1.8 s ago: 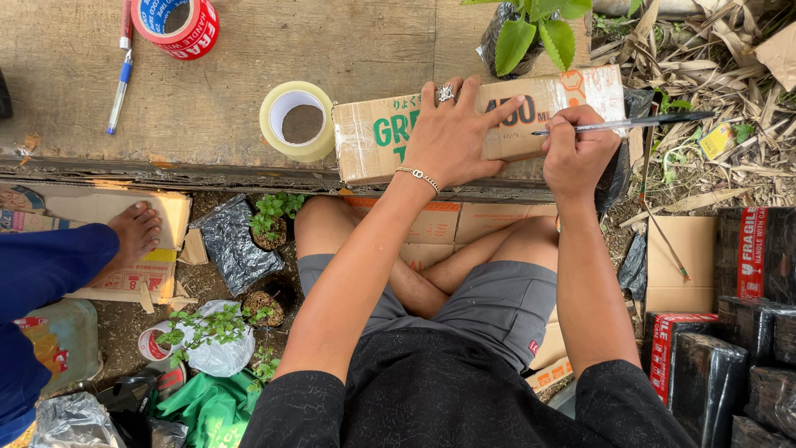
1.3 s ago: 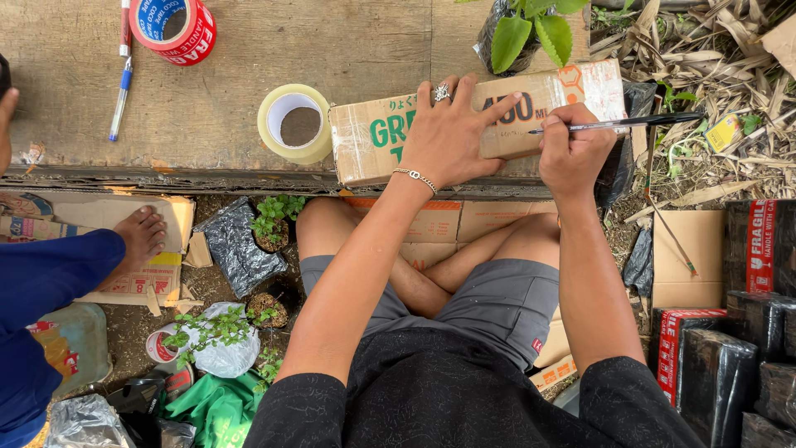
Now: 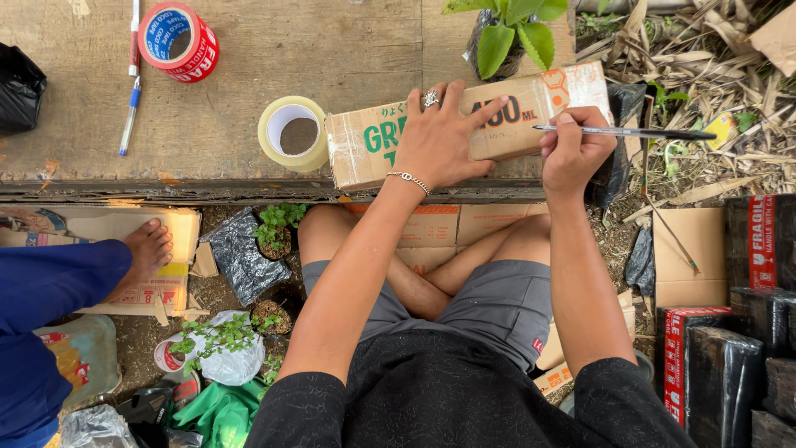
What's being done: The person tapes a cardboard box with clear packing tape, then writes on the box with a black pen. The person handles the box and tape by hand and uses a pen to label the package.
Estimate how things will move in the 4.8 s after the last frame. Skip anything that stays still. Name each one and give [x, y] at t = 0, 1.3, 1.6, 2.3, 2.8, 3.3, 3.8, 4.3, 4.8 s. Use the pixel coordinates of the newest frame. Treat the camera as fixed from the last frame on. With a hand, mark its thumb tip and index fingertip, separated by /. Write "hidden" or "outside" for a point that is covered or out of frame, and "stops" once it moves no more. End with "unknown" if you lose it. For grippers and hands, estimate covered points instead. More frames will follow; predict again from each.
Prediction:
long printed cardboard box: [468, 127] [409, 167] [388, 56] [392, 56] [374, 58] [349, 151] [424, 293] [429, 244] [374, 297]
black pen with clear barrel: [624, 131] [472, 264] [419, 105] [463, 157] [459, 181] [592, 242] [564, 279] [546, 303] [533, 319]
left hand: [489, 168]/[506, 97] [345, 199]/[367, 174] [331, 186]/[291, 156] [328, 166]/[300, 137] [395, 160]/[363, 146] [246, 298]/[261, 253] [274, 304]/[307, 290] [231, 255]/[265, 205] [286, 299]/[294, 257]
right hand: [567, 114]/[559, 121] [430, 266]/[470, 215] [377, 143]/[443, 69] [450, 139]/[467, 131] [439, 158]/[446, 160] [576, 207]/[580, 172] [548, 235]/[509, 224] [581, 256]/[540, 226] [503, 315]/[506, 295]

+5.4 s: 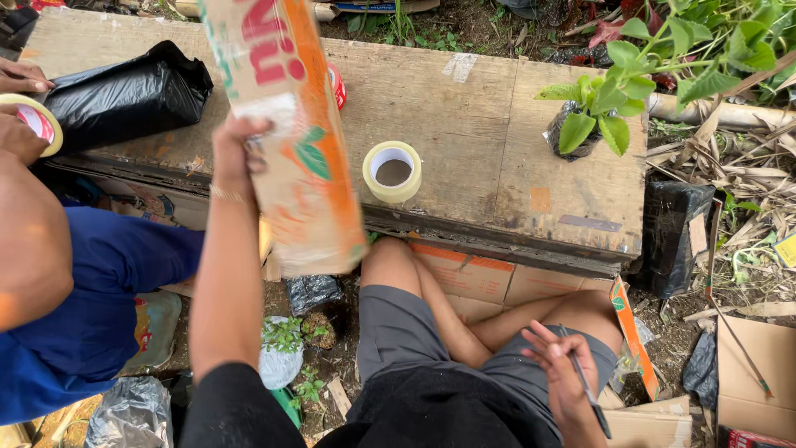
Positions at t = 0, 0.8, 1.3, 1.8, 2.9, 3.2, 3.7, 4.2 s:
long printed cardboard box: [284, 118] [354, 108] [335, 117] [327, 117] [346, 88] [358, 83] [366, 81] [366, 81]
black pen with clear barrel: [585, 382] [579, 368] [568, 364] [546, 356] [490, 299] [503, 211] [569, 220] [608, 259]
red fragile tape roll: [336, 87] [312, 72] [279, 76] [291, 83] stops
thin red-handled knife: [289, 65] [289, 65] [260, 58] [265, 63] stops
left hand: [258, 108]/[252, 91] [340, 91]/[348, 97] [331, 96]/[331, 76] [333, 198]/[285, 141] [350, 142]/[305, 113] [357, 141]/[312, 111] [363, 141]/[334, 103] [531, 268]/[527, 265]
right hand: [555, 346]/[558, 347] [560, 344]/[557, 345] [544, 336]/[539, 340] [521, 333]/[518, 334] [489, 316]/[492, 301] [515, 235]/[518, 224] [574, 212]/[582, 206] [624, 258]/[637, 257]

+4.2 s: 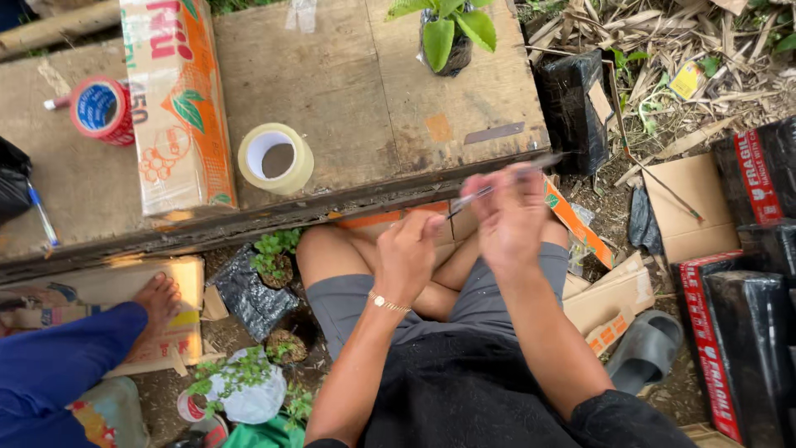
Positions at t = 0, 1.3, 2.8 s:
black pen with clear barrel: [500, 184] [418, 270] hidden
left hand: [431, 223]/[429, 220] [382, 254]/[400, 261] [419, 264]/[417, 251]
right hand: [513, 177]/[524, 171] [439, 278]/[431, 271] [477, 178]/[488, 146]

